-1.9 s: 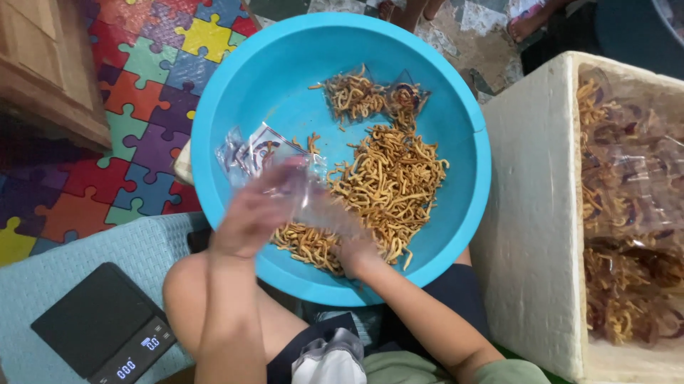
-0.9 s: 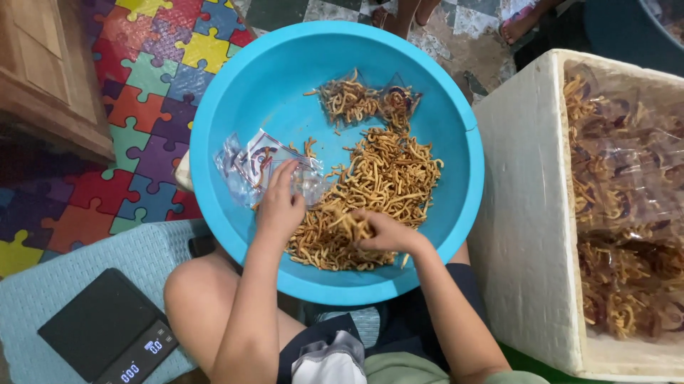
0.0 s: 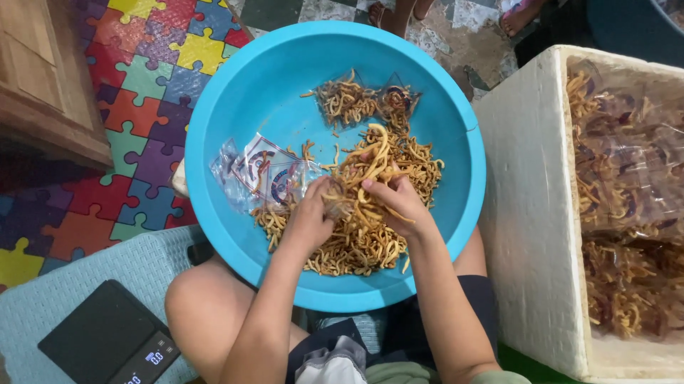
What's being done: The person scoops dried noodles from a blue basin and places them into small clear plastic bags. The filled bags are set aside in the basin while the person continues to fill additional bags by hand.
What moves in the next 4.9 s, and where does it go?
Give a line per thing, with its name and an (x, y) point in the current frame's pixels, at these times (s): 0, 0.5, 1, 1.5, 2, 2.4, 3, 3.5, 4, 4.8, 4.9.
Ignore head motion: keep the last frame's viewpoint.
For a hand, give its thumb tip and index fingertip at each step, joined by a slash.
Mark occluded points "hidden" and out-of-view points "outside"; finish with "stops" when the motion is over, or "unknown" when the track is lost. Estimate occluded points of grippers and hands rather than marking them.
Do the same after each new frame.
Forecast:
clear plastic bag with printed logo: (335, 201) (325, 189) (337, 198) (336, 198) (336, 197) (338, 199) (347, 211) (338, 199) stops
handful of dried noodles: (370, 167) (368, 167) (361, 169) (345, 189) (337, 195) hidden hidden hidden hidden hidden hidden
left hand: (327, 220)/(329, 184) (311, 213)/(312, 168) (339, 219)/(334, 183) (338, 213)/(335, 181) (333, 213)/(328, 177) (338, 217)/(339, 182) (344, 231)/(352, 198) (344, 224)/(342, 195) (338, 220)/(345, 187) stops
right hand: (362, 181)/(363, 159) (355, 151)/(365, 158) (348, 171)/(367, 148) (335, 206)/(330, 179) (352, 201)/(343, 192) (338, 204)/(329, 199) (353, 196)/(350, 190) (347, 209)/(335, 208) (343, 206)/(337, 200) (340, 201)/(339, 189) (341, 208)/(339, 201)

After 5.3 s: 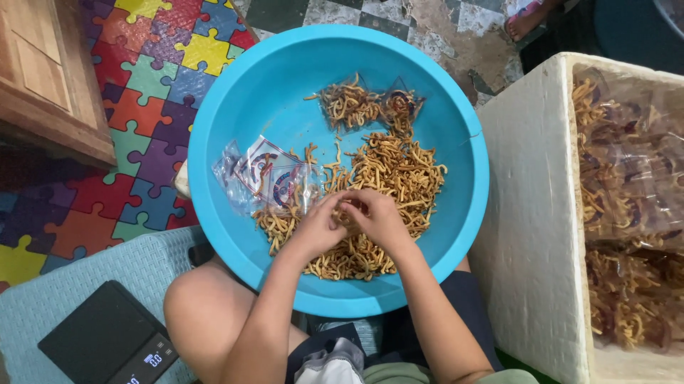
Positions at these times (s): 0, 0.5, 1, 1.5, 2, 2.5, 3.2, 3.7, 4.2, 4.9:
clear plastic bag with printed logo: (342, 214) (339, 208) (319, 189) (322, 190) (321, 187) (332, 200) (336, 201) (347, 219) (342, 209) (345, 212)
handful of dried noodles: hidden hidden hidden hidden (335, 250) (349, 194) (337, 193) hidden hidden hidden
left hand: (344, 234)/(351, 195) (336, 227)/(345, 190) (316, 204)/(312, 171) (320, 208)/(319, 174) (318, 207)/(319, 172) (332, 218)/(336, 185) (340, 219)/(341, 185) (346, 235)/(354, 216) (332, 221)/(345, 191) (340, 221)/(351, 189)
right hand: (343, 207)/(341, 198) (345, 204)/(344, 203) (305, 262)/(308, 241) (319, 275)/(315, 250) (336, 255)/(328, 244) (353, 202)/(349, 184) (342, 216)/(337, 188) (346, 205)/(340, 195) (346, 207)/(347, 191) (340, 202)/(334, 195)

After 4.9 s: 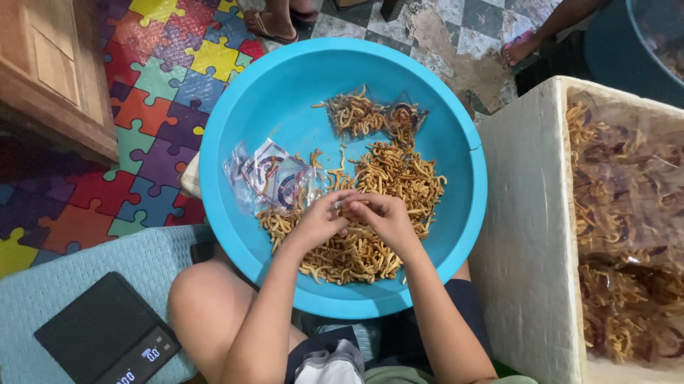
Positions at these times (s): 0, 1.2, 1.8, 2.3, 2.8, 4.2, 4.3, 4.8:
clear plastic bag with printed logo: (351, 213) (354, 199) (359, 206) (353, 206) (356, 204) (364, 220) (363, 220) (363, 214)
left hand: (345, 223)/(357, 192) (294, 170)/(297, 174) (357, 208)/(357, 190) (349, 194)/(353, 181) (351, 202)/(358, 192) (364, 226)/(367, 198) (363, 230)/(366, 201) (352, 213)/(359, 197)
right hand: (347, 203)/(341, 197) (392, 183)/(392, 200) (386, 206)/(388, 189) (384, 199)/(380, 190) (381, 203)/(375, 184) (377, 200)/(376, 191) (377, 197)/(378, 189) (389, 198)/(394, 194)

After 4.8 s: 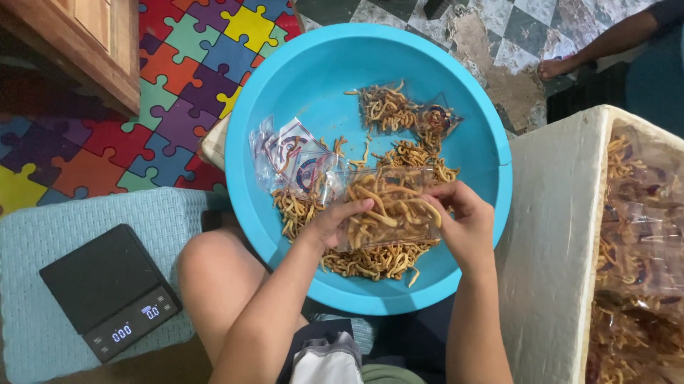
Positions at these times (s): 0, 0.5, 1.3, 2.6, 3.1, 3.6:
clear plastic bag with printed logo: (389, 208) (386, 213) (384, 216) (387, 164) (383, 105) (387, 108)
left hand: (375, 206)/(383, 190) (379, 210)/(387, 193) (373, 209)/(387, 198) (324, 163)/(327, 161) (378, 208)/(387, 212) (440, 369)/(455, 369)
right hand: (419, 197)/(425, 193) (424, 195)/(411, 175) (420, 225)/(410, 212) (405, 158)/(405, 176) (393, 116)/(394, 108) (454, 216)/(446, 214)

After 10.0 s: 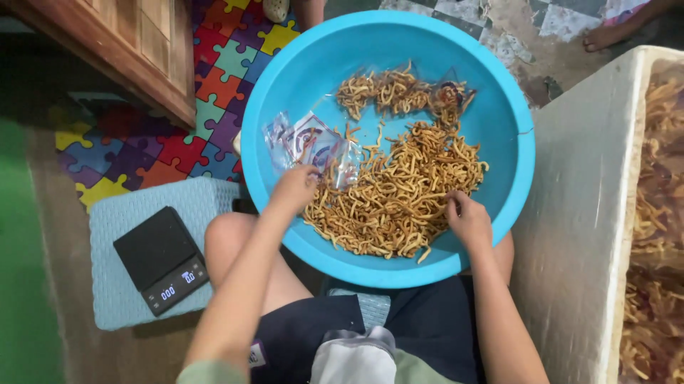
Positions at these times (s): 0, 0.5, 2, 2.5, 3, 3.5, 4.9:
clear plastic bag with printed logo: (330, 160) (329, 160) (367, 223) (357, 224) (349, 216) (369, 211) (320, 144)
left hand: (316, 181)/(321, 174) (313, 177)/(312, 170) (361, 206)/(364, 194) (351, 205)/(351, 203) (367, 209)/(371, 213) (346, 215)/(362, 204) (309, 163)/(315, 132)
right hand: (452, 203)/(446, 202) (453, 203)/(446, 201) (365, 229)/(371, 192) (370, 224)/(356, 209) (357, 224)/(367, 227) (383, 197)/(389, 200) (339, 206)/(361, 183)

